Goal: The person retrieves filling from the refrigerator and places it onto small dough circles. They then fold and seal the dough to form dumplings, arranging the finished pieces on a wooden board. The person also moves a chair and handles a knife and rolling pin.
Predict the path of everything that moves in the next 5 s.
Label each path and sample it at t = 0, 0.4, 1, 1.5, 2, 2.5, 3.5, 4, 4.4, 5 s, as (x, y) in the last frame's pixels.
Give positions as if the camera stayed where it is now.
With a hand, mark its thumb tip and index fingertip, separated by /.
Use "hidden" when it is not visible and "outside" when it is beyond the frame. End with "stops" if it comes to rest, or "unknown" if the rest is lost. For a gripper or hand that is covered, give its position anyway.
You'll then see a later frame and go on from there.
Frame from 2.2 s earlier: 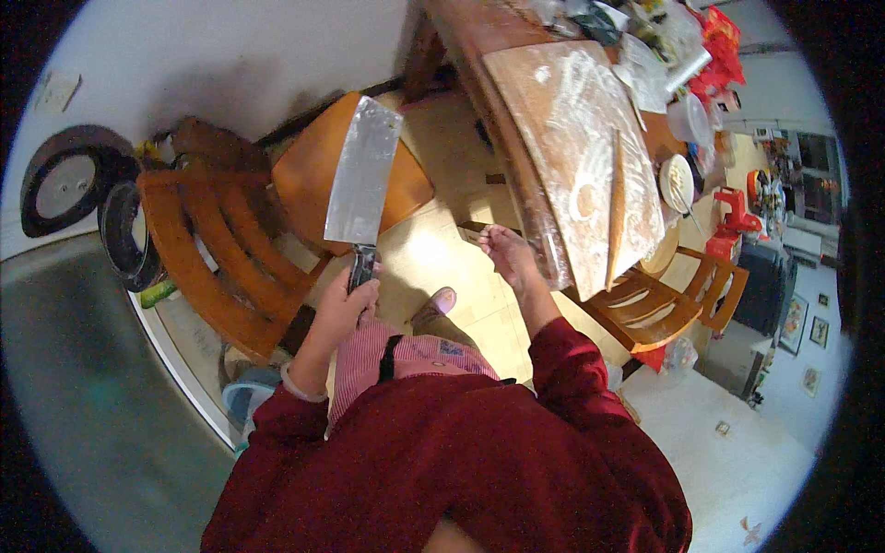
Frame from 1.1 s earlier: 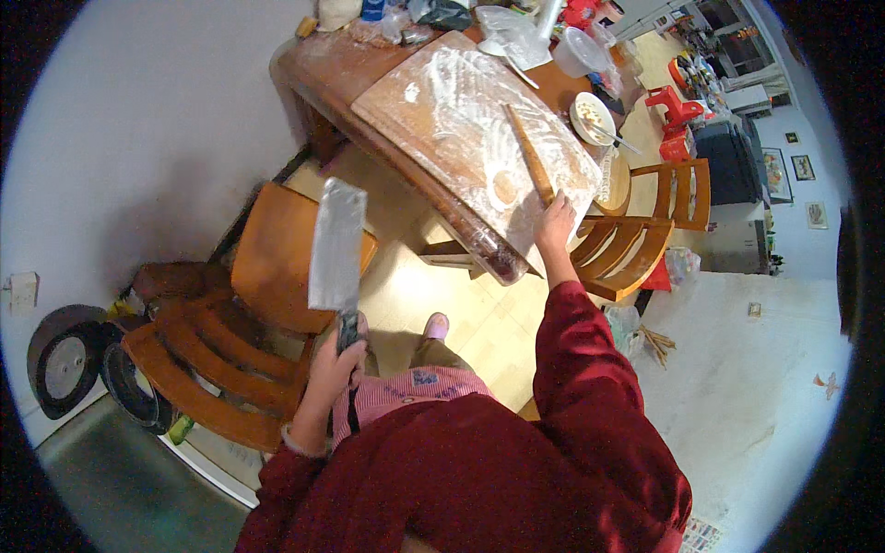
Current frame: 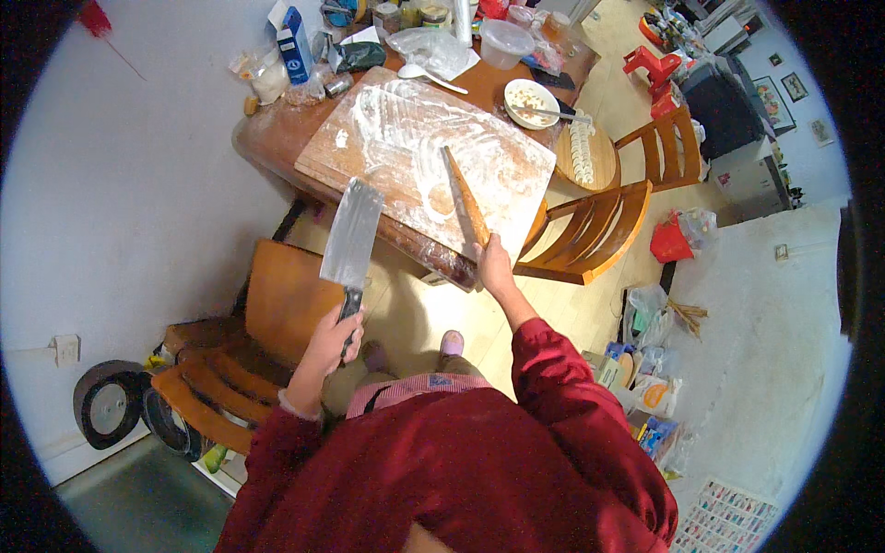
steel cleaver with black handle: (351, 246) (345, 281) (353, 360) (407, 531) outside outside outside outside outside outside
tapered wooden rolling pin: (469, 203) (468, 227) (434, 305) (426, 538) outside outside outside (146, 523) (124, 498) (145, 531)
left hand: (360, 317)/(363, 314) (354, 357)/(340, 349) (429, 405)/(416, 404) (473, 495)/(459, 493) outside outside outside outside outside outside
right hand: (476, 244)/(489, 238) (463, 258)/(469, 260) (460, 328)/(457, 319) (473, 497)/(459, 492) outside outside outside (166, 533)/(154, 526) (122, 512)/(120, 507) (152, 543)/(146, 541)

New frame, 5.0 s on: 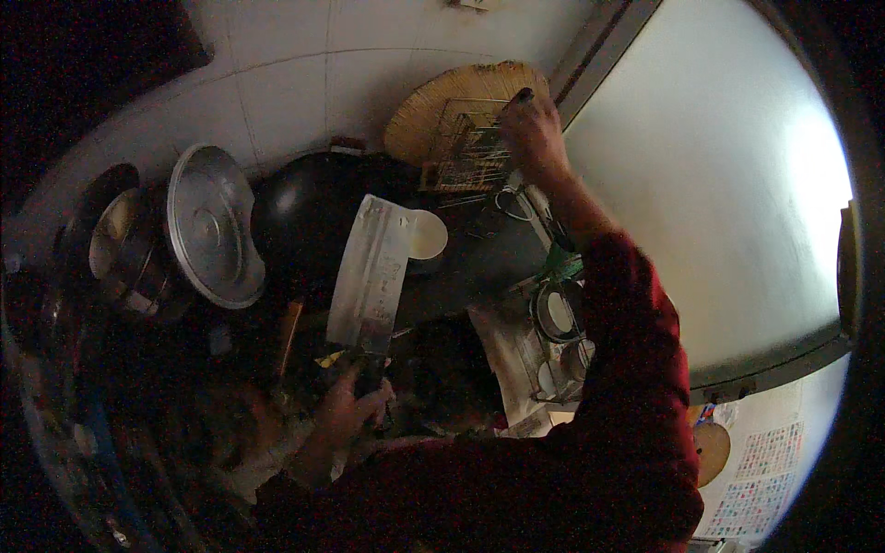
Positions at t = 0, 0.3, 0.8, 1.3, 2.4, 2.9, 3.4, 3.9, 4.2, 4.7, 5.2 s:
steel cleaver with black handle: (369, 286) (424, 253) (454, 246) (563, 123) (508, 117) hidden hidden hidden hidden (512, 118) (512, 118)
tapered wooden rolling pin: (509, 124) (496, 136) hidden hidden hidden hidden (477, 141) (480, 136) (474, 127) (505, 59) (521, 92)
left hand: (383, 393)/(382, 369) (433, 356)/(436, 331) (469, 357)/(469, 324) (379, 382)/(376, 361) (372, 398)/(366, 379) (370, 394)/(366, 379) (369, 419)/(360, 402) (365, 416)/(359, 404) (363, 415)/(356, 402) (357, 409)/(354, 392) (365, 408)/(363, 390)
right hand: (510, 129)/(496, 112) (470, 312)/(462, 302) (470, 328)/(461, 313) (600, 130)/(604, 125) (527, 98)/(525, 95) (490, 92)/(488, 80) (451, 114)/(454, 105) (470, 109)/(475, 100) (468, 96)/(473, 86) (574, 23)/(559, 13) (566, 47)/(557, 40)

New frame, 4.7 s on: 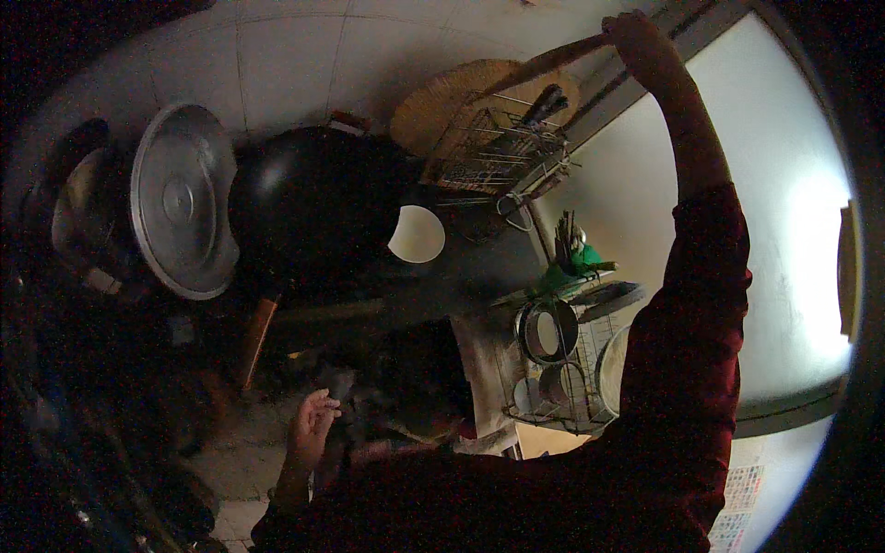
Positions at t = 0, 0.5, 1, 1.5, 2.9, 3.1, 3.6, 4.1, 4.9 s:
tapered wooden rolling pin: (542, 64) (547, 100) (513, 105) (526, 109) stops
left hand: (327, 413)/(325, 394) (336, 413)/(335, 394) (324, 418)/(320, 399) (348, 408)/(349, 388) (576, 480)/(577, 472) (600, 484)/(600, 477) (547, 496)/(545, 489) (447, 532)/(437, 523) (61, 466)/(57, 461)
right hand: (624, 44)/(611, 29) (606, 64)/(597, 56) (560, 59)/(555, 57) (557, 300)/(544, 285) (567, 522)/(568, 524) (578, 530)/(580, 530) (569, 467)/(570, 463) (497, 467)/(497, 461) (375, 450)/(377, 442)

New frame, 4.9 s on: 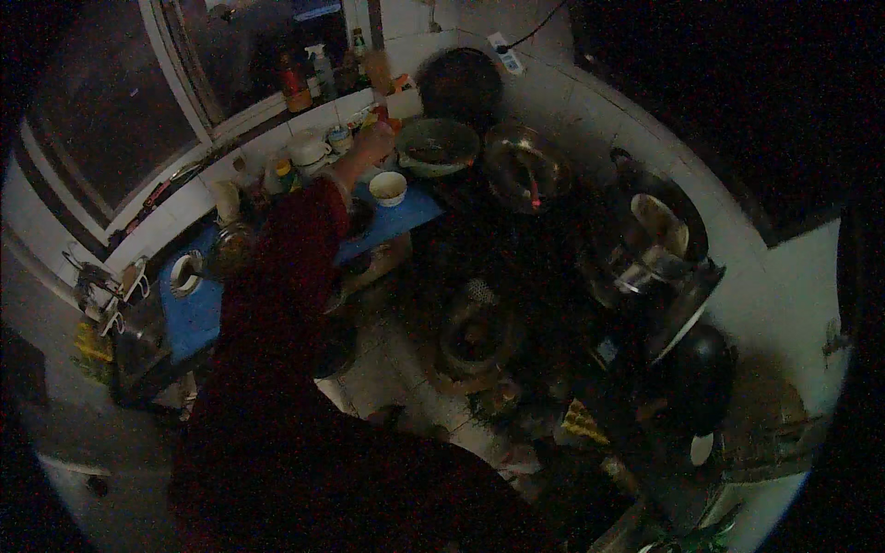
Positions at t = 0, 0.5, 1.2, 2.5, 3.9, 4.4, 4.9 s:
straw hand brush: (378, 73) (385, 78) hidden outside outside outside (671, 534)
left hand: (394, 138)/(393, 134) (384, 98)/(379, 95) (397, 80)/(395, 73) (621, 233)/(622, 237) (549, 534)/(545, 535) (571, 512)/(567, 510) (603, 482)/(601, 480)
right hand: (529, 424)/(533, 424) (552, 342)/(555, 346) (467, 483)/(466, 490) (491, 538)/(494, 543) outside outside (637, 534)/(641, 536)

